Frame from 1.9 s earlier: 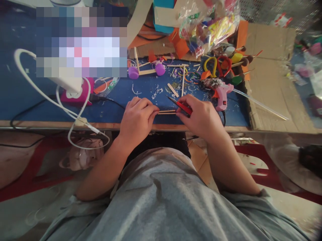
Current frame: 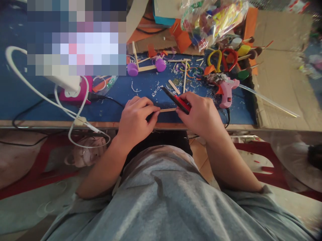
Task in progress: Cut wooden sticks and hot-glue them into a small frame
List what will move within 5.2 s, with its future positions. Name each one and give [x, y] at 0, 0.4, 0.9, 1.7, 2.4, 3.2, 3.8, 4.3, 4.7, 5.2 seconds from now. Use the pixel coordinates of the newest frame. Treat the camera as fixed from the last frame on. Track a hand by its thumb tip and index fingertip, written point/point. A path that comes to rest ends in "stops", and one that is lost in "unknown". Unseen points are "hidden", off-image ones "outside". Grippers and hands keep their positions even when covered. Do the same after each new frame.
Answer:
red and black utility knife: [181, 104] [181, 101] [185, 99] [193, 112] [193, 122] [193, 117] [181, 128] [175, 130] [173, 131] [181, 131]
left hand: [157, 111]/[159, 111] [157, 110]/[160, 112] [158, 110]/[161, 111] [159, 109]/[160, 111] [158, 108]/[160, 110] [150, 109]/[154, 106] [150, 108]/[152, 110] stops
right hand: [180, 110]/[176, 103] [180, 107]/[176, 101] [184, 106]/[181, 99] [189, 118]/[186, 106] [191, 127]/[182, 109] [195, 128]/[189, 108] [182, 136]/[170, 118] [175, 143]/[163, 118] [177, 140]/[169, 127] [181, 136]/[178, 129]

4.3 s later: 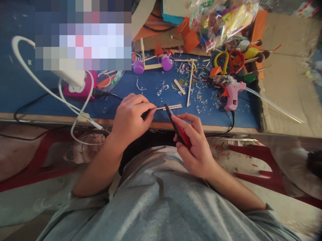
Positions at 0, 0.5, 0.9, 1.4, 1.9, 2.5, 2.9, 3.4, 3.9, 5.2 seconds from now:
red and black utility knife: [180, 131] [178, 131] [186, 131] [177, 131] [175, 130] [176, 132] [177, 131] [177, 128] [173, 131] [165, 134]
right hand: [178, 144]/[169, 118] [181, 141]/[174, 127] [186, 136]/[182, 129] [174, 147]/[165, 129] [174, 144]/[170, 115] [175, 143]/[171, 114] [178, 144]/[174, 113] [179, 143]/[173, 113] [175, 146]/[169, 115] [166, 147]/[160, 117]

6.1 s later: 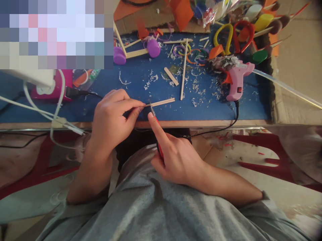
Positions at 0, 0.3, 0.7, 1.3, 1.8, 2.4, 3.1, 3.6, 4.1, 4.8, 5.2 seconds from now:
red and black utility knife: [158, 137] [158, 137] [159, 137] [162, 138] [164, 139] [162, 136] [162, 139] [162, 137] stops
right hand: [159, 153]/[151, 115] [159, 151]/[151, 114] [160, 152]/[150, 112] [163, 153]/[152, 110] [165, 155]/[153, 112] [163, 153]/[153, 110] [162, 155]/[152, 112] [163, 155]/[152, 110] [161, 152]/[151, 108] [163, 154]/[153, 110] [162, 149]/[151, 106]

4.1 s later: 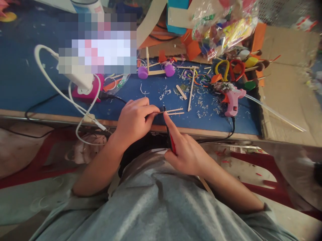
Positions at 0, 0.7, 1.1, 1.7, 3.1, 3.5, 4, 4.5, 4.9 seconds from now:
red and black utility knife: [171, 138] [172, 139] [172, 137] [175, 144] [206, 106] [186, 134] [182, 136] [182, 137] [182, 135]
longer thin wooden stick: [172, 110] [171, 111] [172, 110] [171, 111] [173, 119] [174, 116] [176, 115] stops
left hand: [155, 111]/[159, 114] [155, 111]/[160, 113] [154, 111]/[160, 113] [156, 111]/[159, 112] [158, 122]/[160, 119] [160, 119]/[163, 121] [161, 119]/[164, 121] stops
right hand: [170, 151]/[165, 114] [172, 153]/[166, 115] [171, 149]/[165, 112] [176, 159]/[164, 123] [196, 128]/[206, 89] [183, 151]/[180, 119] [181, 149]/[176, 122] [181, 151]/[176, 123] [183, 149]/[174, 122]

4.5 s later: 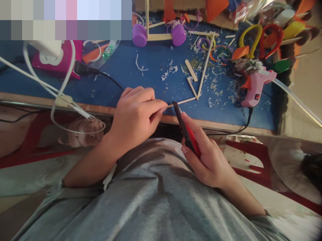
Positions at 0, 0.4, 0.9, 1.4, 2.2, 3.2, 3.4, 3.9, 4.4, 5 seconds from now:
red and black utility knife: [187, 131] [186, 128] [203, 120] [194, 123] [192, 122] [189, 130] [189, 130] [194, 118] [194, 112] [189, 116]
longer thin wooden stick: [182, 102] [182, 102] [180, 100] [180, 95] stops
right hand: [183, 146]/[180, 113] [186, 144]/[178, 112] [202, 133]/[196, 101] [198, 134]/[188, 109] [194, 133]/[184, 108] [191, 137]/[178, 115] [192, 137]/[178, 114] [196, 128]/[190, 106] [200, 117]/[189, 97] [195, 122]/[183, 104]

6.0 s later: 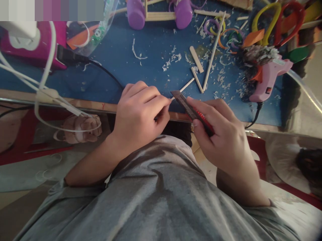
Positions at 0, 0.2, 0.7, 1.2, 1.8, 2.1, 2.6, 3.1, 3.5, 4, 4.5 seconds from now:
right hand: [198, 121]/[184, 99] [194, 125]/[181, 99] [198, 128]/[184, 106] [191, 130]/[175, 109] [192, 130]/[175, 110] [194, 128]/[176, 109] [198, 128]/[189, 102] [198, 128]/[187, 102] [194, 125]/[181, 98] [196, 127]/[181, 100] [197, 126]/[183, 100]

